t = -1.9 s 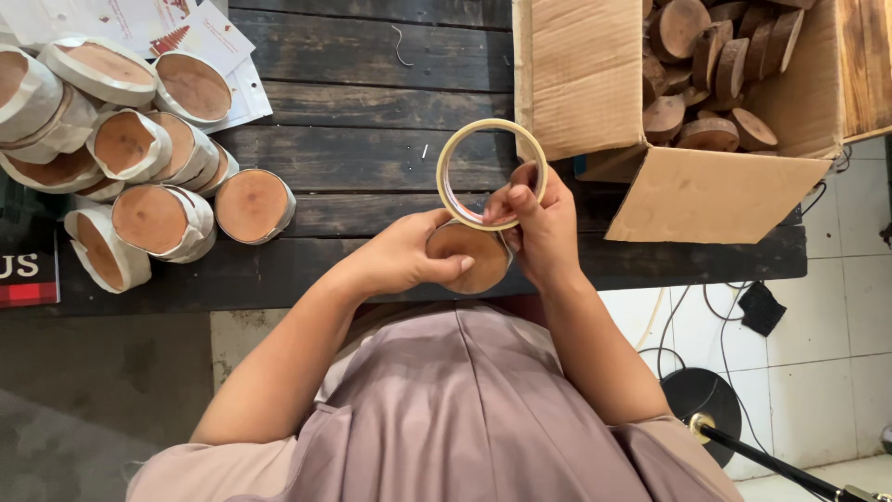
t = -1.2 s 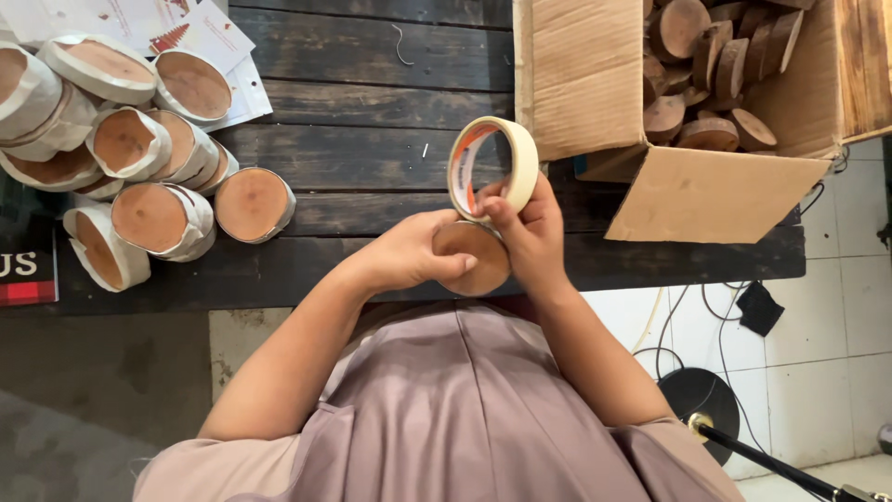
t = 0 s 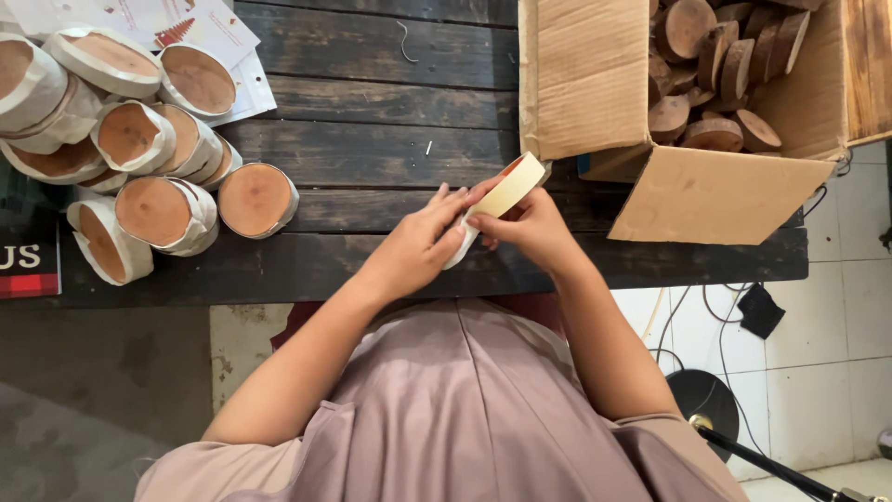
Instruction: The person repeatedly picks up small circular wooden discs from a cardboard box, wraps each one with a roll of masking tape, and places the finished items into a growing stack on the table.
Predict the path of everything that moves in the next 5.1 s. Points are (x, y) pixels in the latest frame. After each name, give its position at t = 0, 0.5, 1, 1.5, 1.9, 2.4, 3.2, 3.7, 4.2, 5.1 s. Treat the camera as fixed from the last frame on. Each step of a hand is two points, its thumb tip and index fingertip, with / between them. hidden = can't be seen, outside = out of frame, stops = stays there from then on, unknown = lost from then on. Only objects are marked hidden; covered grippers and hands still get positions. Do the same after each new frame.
roll of masking tape: (506, 188) (504, 208) (494, 220) (508, 238) (491, 218) (496, 226) (499, 245) (491, 235) (489, 219) (509, 187)
wooden disc with taped rim: (456, 240) (439, 241) (453, 243) (442, 246) (438, 244) (453, 238) (448, 245) (445, 249) (435, 238) (430, 238)
left hand: (462, 232)/(475, 198) (425, 207)/(457, 181) (464, 226)/(454, 211) (458, 228)/(451, 221) (452, 223)/(451, 212) (459, 231)/(451, 229) (464, 238)/(455, 235) (457, 246)/(449, 239) (453, 233)/(443, 228) (423, 208)/(420, 206)
right hand: (469, 221)/(469, 198) (469, 237)/(480, 239) (475, 227)/(467, 197) (506, 237)/(488, 213) (472, 240)/(470, 198) (472, 232)/(472, 223) (473, 231)/(468, 228) (463, 246)/(468, 239) (466, 246)/(473, 234) (504, 226)/(490, 186)

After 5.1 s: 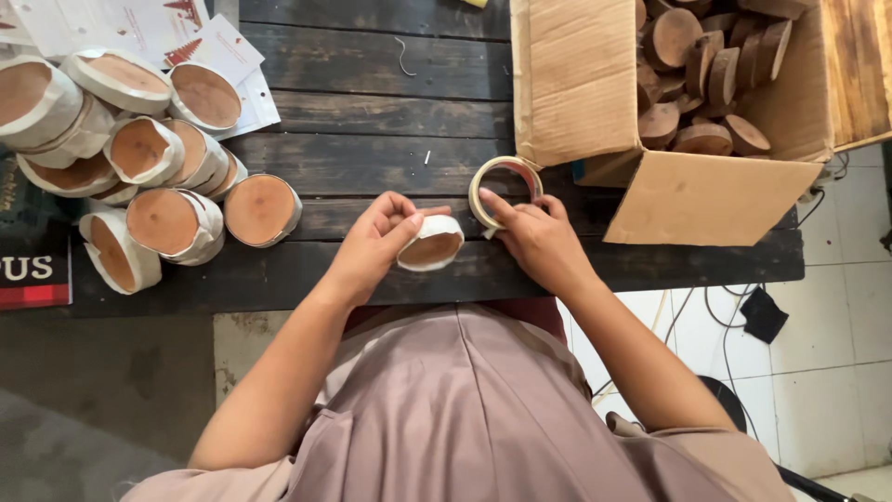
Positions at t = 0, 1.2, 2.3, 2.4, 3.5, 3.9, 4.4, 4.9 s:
roll of masking tape: (506, 194) (504, 195) (504, 195) (504, 195) (504, 195) (504, 195) (506, 194) (508, 241)
wooden disc with taped rim: (429, 244) (451, 254) (251, 211) stops
wooden disc with dark marks: hidden hidden hidden hidden outside (518, 146) (444, 213) (444, 235)
left hand: (421, 215)/(418, 213) (461, 297)/(453, 210) (406, 230)/(415, 197) (413, 224)/(425, 197) (410, 216)/(416, 185) (415, 225)/(424, 192) (451, 228)/(446, 207) (448, 248)/(439, 223)
right hand: (501, 232)/(487, 193) (476, 262)/(470, 257) (693, 153)/(697, 147) (779, 97)/(761, 91) outside (530, 165)/(555, 108) (512, 240)/(504, 212) (513, 233)/(504, 233)

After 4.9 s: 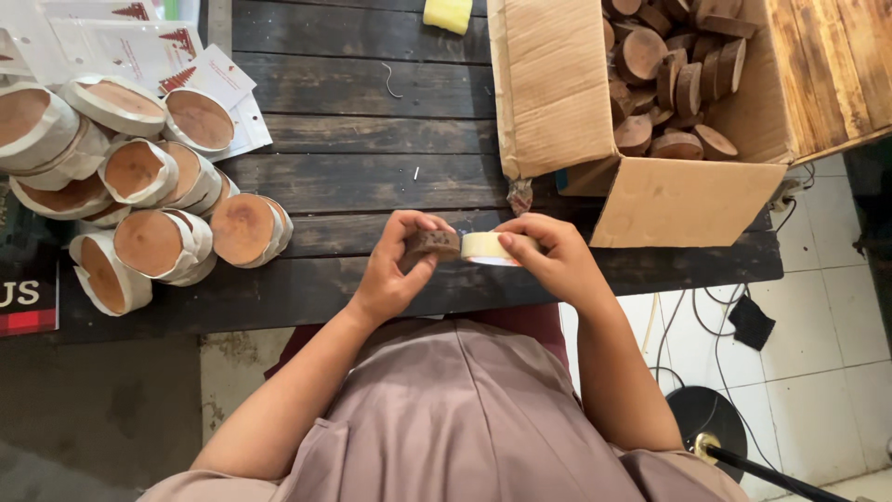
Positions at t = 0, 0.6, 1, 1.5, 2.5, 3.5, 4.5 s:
roll of masking tape: (496, 247) (488, 237) (478, 245) (479, 264) (469, 314) (493, 292) (492, 299)
wooden disc with dark marks: (433, 243) (431, 271) (437, 269) (429, 267) (430, 250) (441, 259) (421, 269)
left hand: (438, 256)/(429, 232) (429, 239)/(441, 236) (451, 242)/(449, 240) (448, 249)/(443, 243) (391, 218)/(421, 201) (461, 288)/(422, 236) (423, 301)/(383, 256)
right hand: (501, 237)/(492, 239) (478, 256)/(480, 213) (466, 266)/(483, 197) (466, 293)/(460, 239) (461, 296)/(467, 293) (471, 283)/(480, 284) (474, 325)/(488, 285)

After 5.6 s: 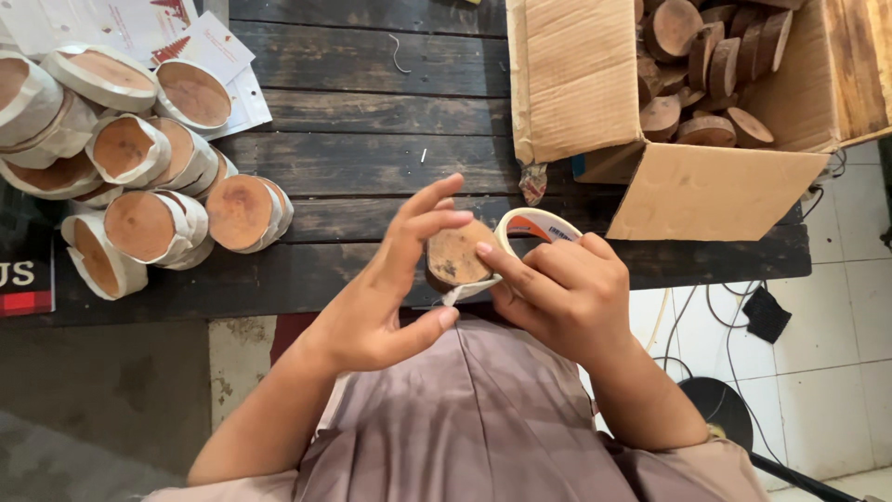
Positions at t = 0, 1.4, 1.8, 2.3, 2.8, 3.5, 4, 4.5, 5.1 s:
roll of masking tape: (538, 243) (484, 298) (547, 250) (555, 241) (562, 235) (520, 198) (521, 213) (521, 227) (529, 219)
wooden disc with dark marks: (461, 254) (439, 251) (441, 256) (463, 268) (473, 277) (437, 229) (431, 245) (425, 263) (448, 271)
left hand: (453, 310)/(469, 221) (468, 283)/(449, 203) (466, 292)/(451, 207) (464, 310)/(473, 223) (464, 326)/(488, 234) (472, 283)/(423, 195) (464, 276)/(441, 195) (465, 286)/(444, 216) (474, 303)/(445, 242)
right hand: (500, 265)/(482, 247) (485, 246)/(438, 234) (593, 228)/(584, 191) (598, 212)/(591, 182) (606, 204)/(598, 177) (539, 214)/(529, 193) (553, 221)/(530, 200) (567, 233)/(538, 225) (543, 238)/(542, 204)

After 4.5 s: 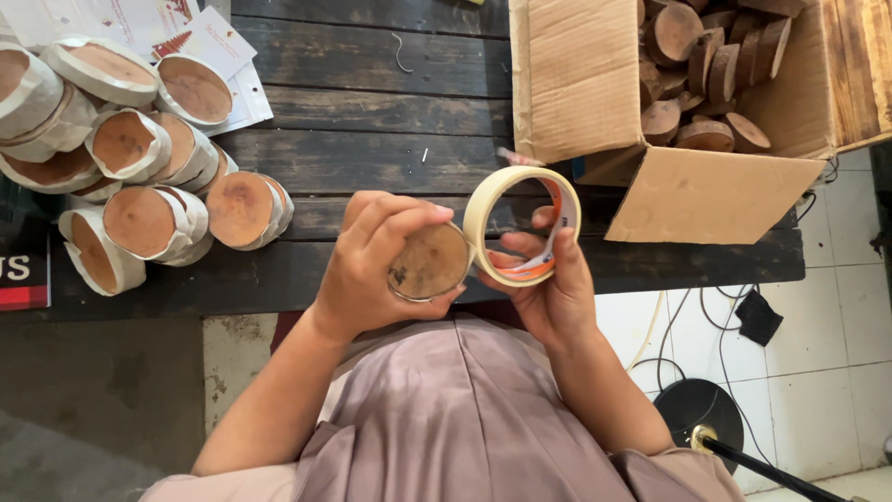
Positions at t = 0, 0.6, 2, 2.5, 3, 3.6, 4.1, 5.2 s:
roll of masking tape: (523, 226) (531, 218) (540, 219) (506, 211) (511, 187) (541, 191) (528, 199) (500, 213)
wooden disc with dark marks: (428, 261) (451, 269) (454, 245) (469, 280) (458, 248) (469, 248) (470, 275) (482, 297)
left hand: (468, 284)/(448, 213) (476, 302)/(449, 240) (465, 242)/(457, 230) (483, 283)/(474, 253) (469, 242)/(429, 197) (473, 241)/(475, 225) (474, 272)/(478, 255) (482, 299)/(472, 299)
right hand: (569, 233)/(539, 224) (546, 238)/(544, 203) (525, 240)/(546, 235) (499, 235)/(512, 225) (485, 243)/(516, 212) (554, 232)/(549, 216) (529, 247)/(530, 202) (527, 219)/(519, 242)

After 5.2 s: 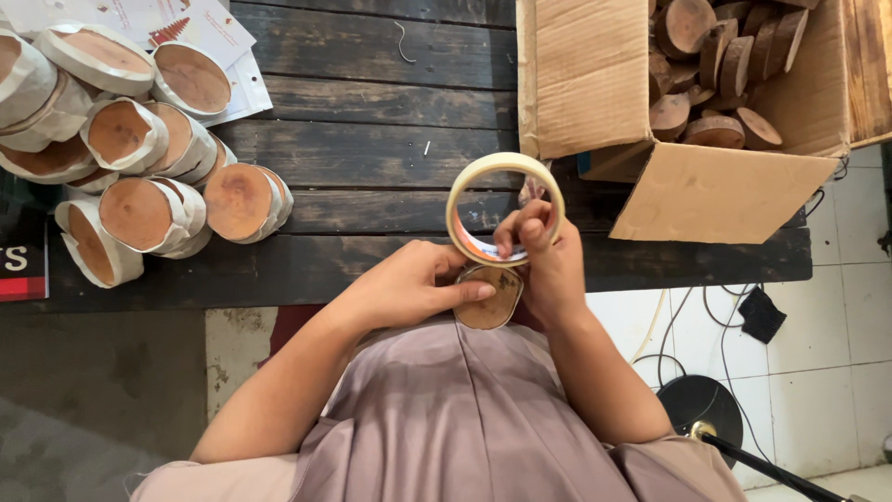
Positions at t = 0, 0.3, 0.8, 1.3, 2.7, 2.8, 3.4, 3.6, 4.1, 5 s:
roll of masking tape: (505, 209) (473, 195) (474, 183) (470, 175) (466, 185) (466, 186) (467, 186) (469, 179) (467, 183) (469, 176)
wooden disc with dark marks: (485, 294) (475, 279) (425, 225) (423, 230) (376, 198) (375, 198) (379, 202) (378, 196) (381, 199) (375, 207)
left hand: (484, 297)/(475, 295) (502, 271)/(486, 267) (451, 238)/(433, 205) (441, 228)/(439, 214) (410, 210)/(416, 210) (410, 209)/(416, 209) (411, 209)/(414, 213) (414, 204)/(412, 203) (410, 211)/(407, 208) (400, 197)/(391, 197)
right hand: (531, 215)/(523, 238) (517, 181)/(501, 196) (479, 205)/(485, 201) (475, 192)/(477, 195) (428, 209)/(426, 205) (428, 209)/(425, 203) (426, 206)/(423, 202) (427, 202)/(425, 196) (428, 212)/(427, 204) (428, 203)/(423, 188)

